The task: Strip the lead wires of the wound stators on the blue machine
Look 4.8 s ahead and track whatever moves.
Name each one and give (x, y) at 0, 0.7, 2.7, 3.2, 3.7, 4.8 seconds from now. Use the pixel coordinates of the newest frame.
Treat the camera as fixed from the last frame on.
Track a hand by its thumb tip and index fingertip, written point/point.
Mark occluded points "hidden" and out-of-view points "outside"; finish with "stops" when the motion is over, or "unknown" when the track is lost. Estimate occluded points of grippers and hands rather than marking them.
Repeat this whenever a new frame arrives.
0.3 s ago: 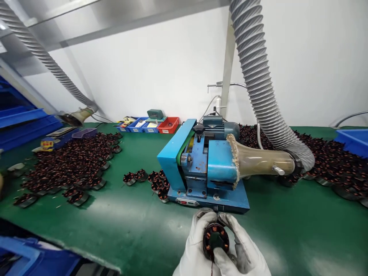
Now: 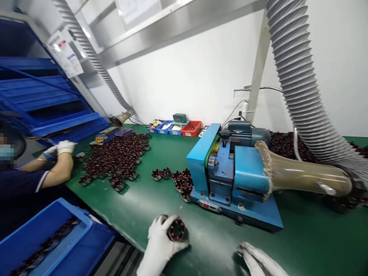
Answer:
copper-wound black stator: (187, 194) (193, 233) (253, 252) (269, 273) (252, 229) (243, 253)
left hand: (179, 240)/(177, 217) (194, 241)/(191, 227) outside/(249, 228) unknown

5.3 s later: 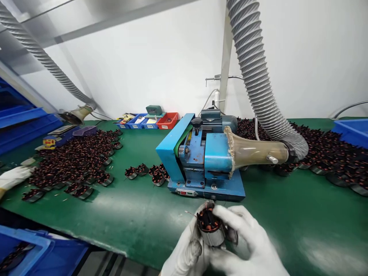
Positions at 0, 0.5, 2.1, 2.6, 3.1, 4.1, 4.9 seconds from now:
copper-wound black stator: (210, 225) hidden (208, 226) (122, 205) hidden hidden hidden
copper-wound black stator: (159, 179) (159, 179) (159, 179) (159, 179) (160, 204) (221, 195) (222, 206)
right hand: (221, 239)/(219, 216) (239, 231)/(232, 204) (205, 232)/(214, 207) unknown

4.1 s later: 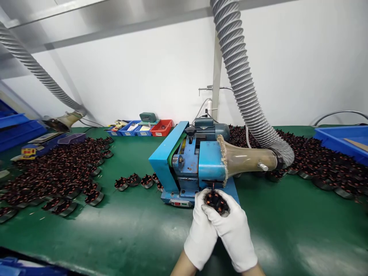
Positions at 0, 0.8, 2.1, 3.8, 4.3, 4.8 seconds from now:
copper-wound black stator: (216, 204) (217, 216) (216, 217) (210, 248) (217, 259) (212, 221)
left hand: (213, 205)/(208, 190) (216, 218)/(208, 197) unknown
right hand: (206, 203)/(213, 191) (208, 215)/(215, 201) (207, 224)/(211, 202) (218, 271)/(207, 264) (225, 243)/(225, 231) (212, 227)/(218, 202)

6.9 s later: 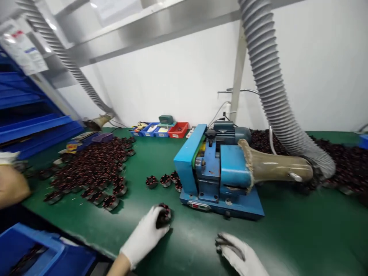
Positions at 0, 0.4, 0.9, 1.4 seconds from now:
copper-wound black stator: (163, 216) (232, 254) (255, 257) (246, 196)
left hand: (167, 220)/(166, 209) (227, 275)/(223, 235) outside/(241, 235) (237, 202)/(229, 190)

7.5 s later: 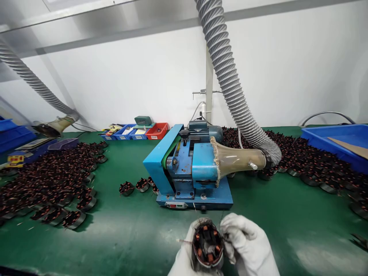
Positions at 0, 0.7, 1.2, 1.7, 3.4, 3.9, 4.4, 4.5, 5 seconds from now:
copper-wound black stator: (208, 245) (206, 244) (211, 250) (209, 226) (99, 225) (94, 206) stops
copper-wound black stator: (127, 189) (127, 189) (127, 189) (127, 189) (127, 189) (143, 221) (198, 248) (206, 251) (209, 209)
right hand: (227, 228)/(224, 230) (219, 236)/(215, 224) (238, 223)/(224, 206) (218, 215)/(220, 198) unknown

